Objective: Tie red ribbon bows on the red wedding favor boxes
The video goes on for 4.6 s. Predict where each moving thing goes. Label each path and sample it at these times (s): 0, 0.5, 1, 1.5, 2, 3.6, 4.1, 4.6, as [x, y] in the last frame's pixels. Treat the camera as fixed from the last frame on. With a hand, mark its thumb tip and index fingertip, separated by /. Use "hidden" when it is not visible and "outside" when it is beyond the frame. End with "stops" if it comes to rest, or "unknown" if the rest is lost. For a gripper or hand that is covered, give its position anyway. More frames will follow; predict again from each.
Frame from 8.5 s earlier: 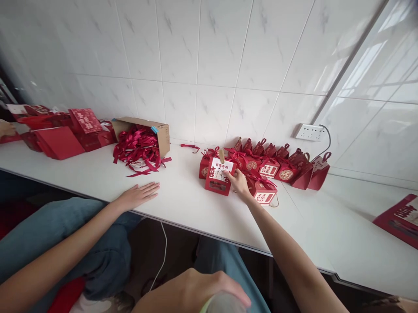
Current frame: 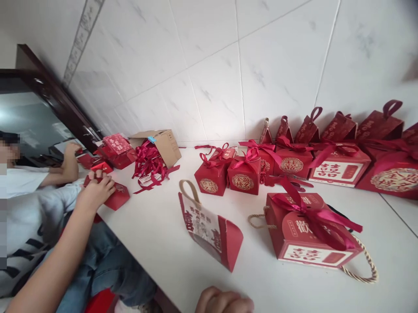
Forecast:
red window favor box with white couple card: [209, 230] [209, 230] [209, 230] [209, 230] [209, 230] [201, 199] [199, 200] [187, 200]
red favor box with bow and rope handle: [308, 230] [308, 230] outside outside outside hidden hidden hidden
red favor box with gold emblem and bow: [244, 176] [244, 176] [244, 176] [244, 176] [244, 176] outside hidden hidden
red favor box with gold emblem and bow: [210, 179] [210, 179] [210, 179] [210, 179] [210, 179] [210, 179] [210, 179] [209, 166]
left hand: [104, 183]/[126, 191] outside outside [200, 283]/[225, 254] [211, 299]/[223, 274] [185, 213]/[185, 213] [184, 212]/[183, 216] [166, 212]/[169, 213]

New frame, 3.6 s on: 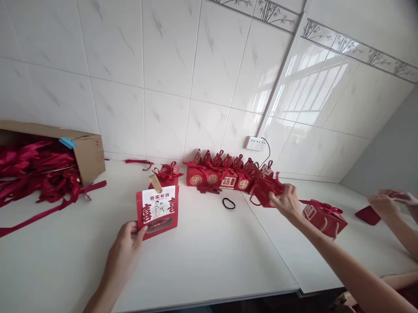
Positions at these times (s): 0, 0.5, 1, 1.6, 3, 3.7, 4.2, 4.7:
red window favor box with white couple card: [158, 211] [157, 213] [144, 215] [151, 222] [178, 229] [163, 230] [167, 227] hidden
red favor box with gold emblem and bow: [265, 191] hidden hidden [323, 203] stops
red favor box with gold emblem and bow: [167, 178] [167, 178] [167, 180] [268, 190] hidden hidden [301, 189] [301, 189]
left hand: [145, 228]/[139, 230] [145, 226]/[138, 234] [116, 234]/[118, 235] [134, 232]/[128, 230] [152, 236]/[151, 238] outside [146, 220]/[143, 216] unknown

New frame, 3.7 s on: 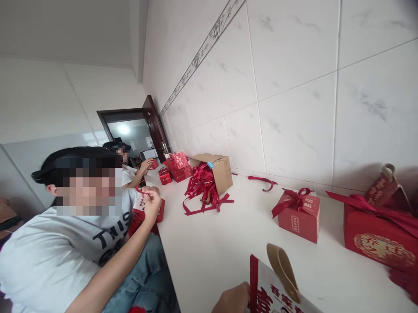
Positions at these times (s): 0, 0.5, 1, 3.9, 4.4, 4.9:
red window favor box with white couple card: [278, 294] [278, 304] hidden [271, 312] hidden hidden
left hand: [145, 191]/[157, 197] [244, 265]/[244, 253] unknown

